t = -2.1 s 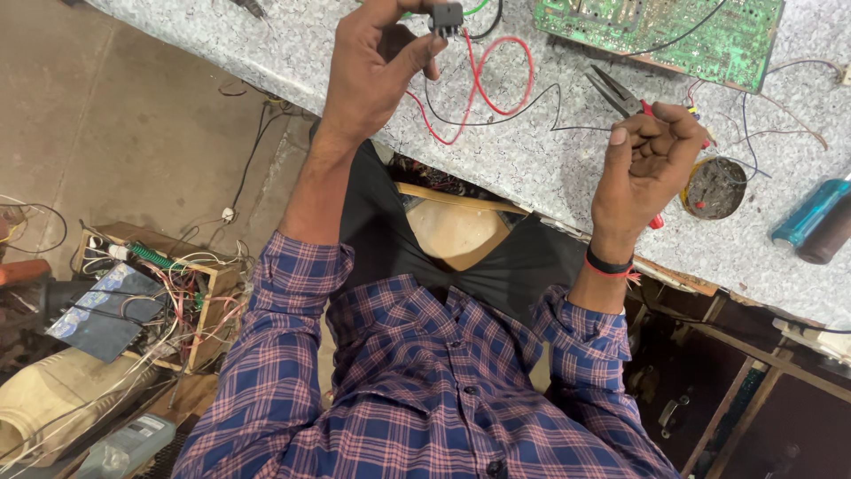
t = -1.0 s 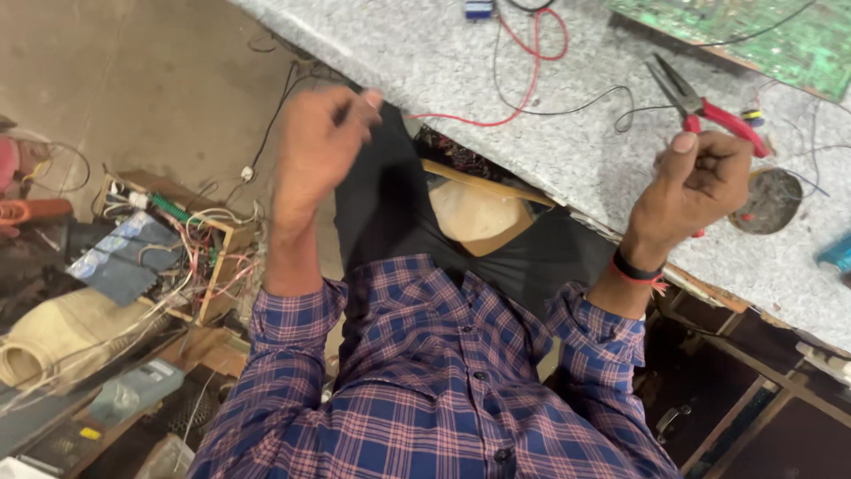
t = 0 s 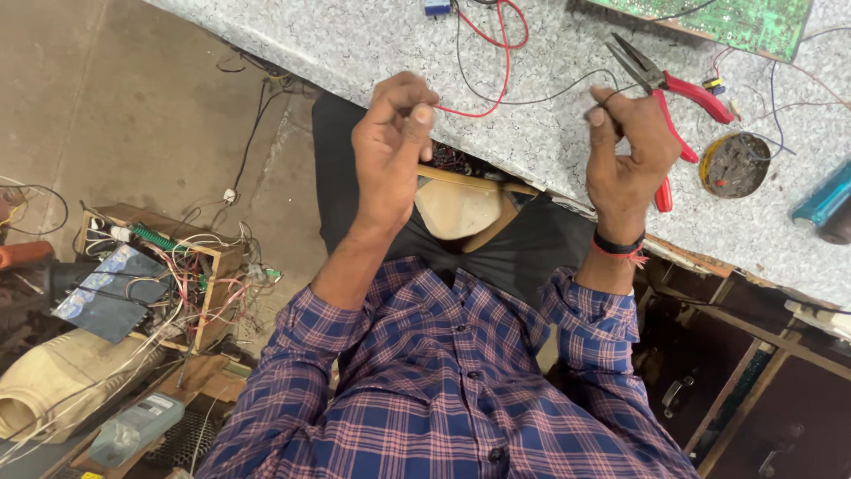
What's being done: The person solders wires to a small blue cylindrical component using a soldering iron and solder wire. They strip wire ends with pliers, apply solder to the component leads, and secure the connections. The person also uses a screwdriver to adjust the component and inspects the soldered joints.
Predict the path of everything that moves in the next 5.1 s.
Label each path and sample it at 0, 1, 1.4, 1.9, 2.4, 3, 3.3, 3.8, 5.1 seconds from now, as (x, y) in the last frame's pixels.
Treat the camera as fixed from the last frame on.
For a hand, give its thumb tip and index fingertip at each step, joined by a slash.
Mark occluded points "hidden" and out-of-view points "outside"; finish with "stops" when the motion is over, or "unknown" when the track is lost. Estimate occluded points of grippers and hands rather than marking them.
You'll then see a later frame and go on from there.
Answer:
blue capacitor and black rectifier with red and black wires: (437, 8) (526, 95) (541, 140) (547, 135) (562, 161) (574, 211) (578, 189) (606, 200) (579, 126)
left hand: (425, 112)/(432, 99) (528, 117)/(519, 84) (550, 148)/(545, 124) (565, 154)/(553, 122) (569, 182)/(576, 131) (591, 209)/(588, 170) (585, 202)/(583, 142) (586, 215)/(594, 89) (572, 155)/(579, 113)
right hand: (593, 108)/(597, 100) (604, 104)/(608, 96) (604, 105)/(608, 98) (604, 111)/(608, 102) (604, 111)/(608, 103) (606, 113)/(608, 105) (619, 121)/(615, 108) (627, 201)/(613, 180) (598, 134)/(598, 110)

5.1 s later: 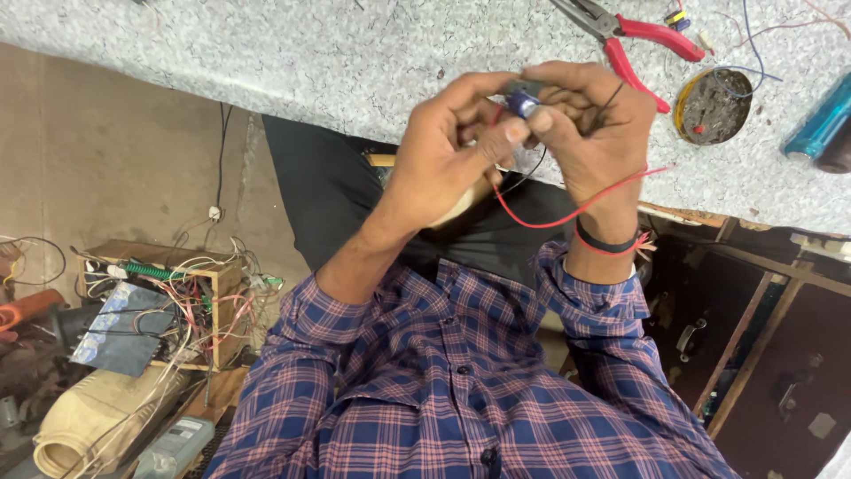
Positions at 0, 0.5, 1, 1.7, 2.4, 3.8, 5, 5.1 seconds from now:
blue capacitor and black rectifier with red and black wires: (523, 100) outside (524, 18) (675, 83) (765, 99) (633, 104) (558, 87) (546, 81)
left hand: (519, 134)/(521, 85) (318, 5)/(344, 1) (493, 49)/(492, 30) (517, 134)/(532, 114) (393, 130)/(410, 121) (306, 120)/(307, 97) (218, 16)/(241, 4) (219, 7)/outside
right hand: (543, 107)/(542, 77) (655, 112)/(651, 102) (612, 86)/(622, 24) (645, 104)/(699, 53) (757, 137)/(807, 99) (604, 129)/(647, 113) (533, 96)/(555, 74) (526, 101)/(545, 71)

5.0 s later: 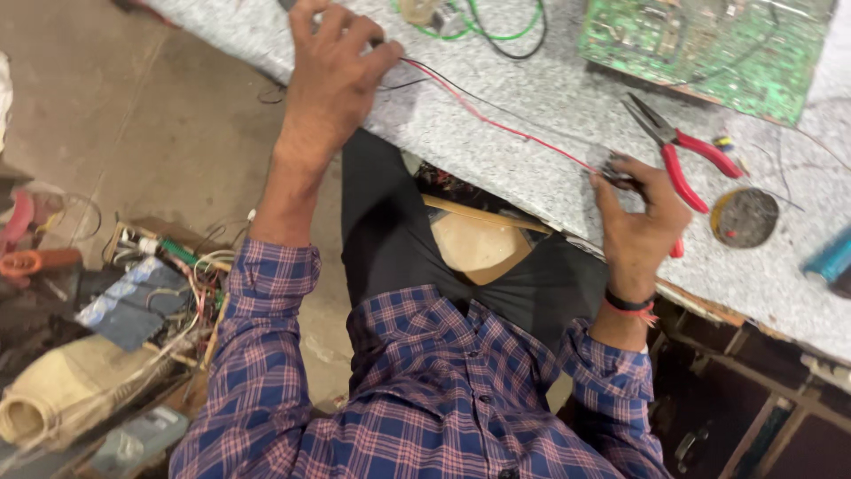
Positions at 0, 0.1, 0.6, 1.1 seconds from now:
blue capacitor and black rectifier with red and black wires: (618, 176) (609, 169) (596, 170) (602, 133)
left hand: (374, 60)/(394, 57) (377, 55)/(399, 39) (511, 137)/(549, 100) (501, 126)/(511, 102)
right hand: (595, 179)/(618, 165) (590, 180)/(612, 160) (575, 187)/(603, 156) (777, 229)/(801, 231)

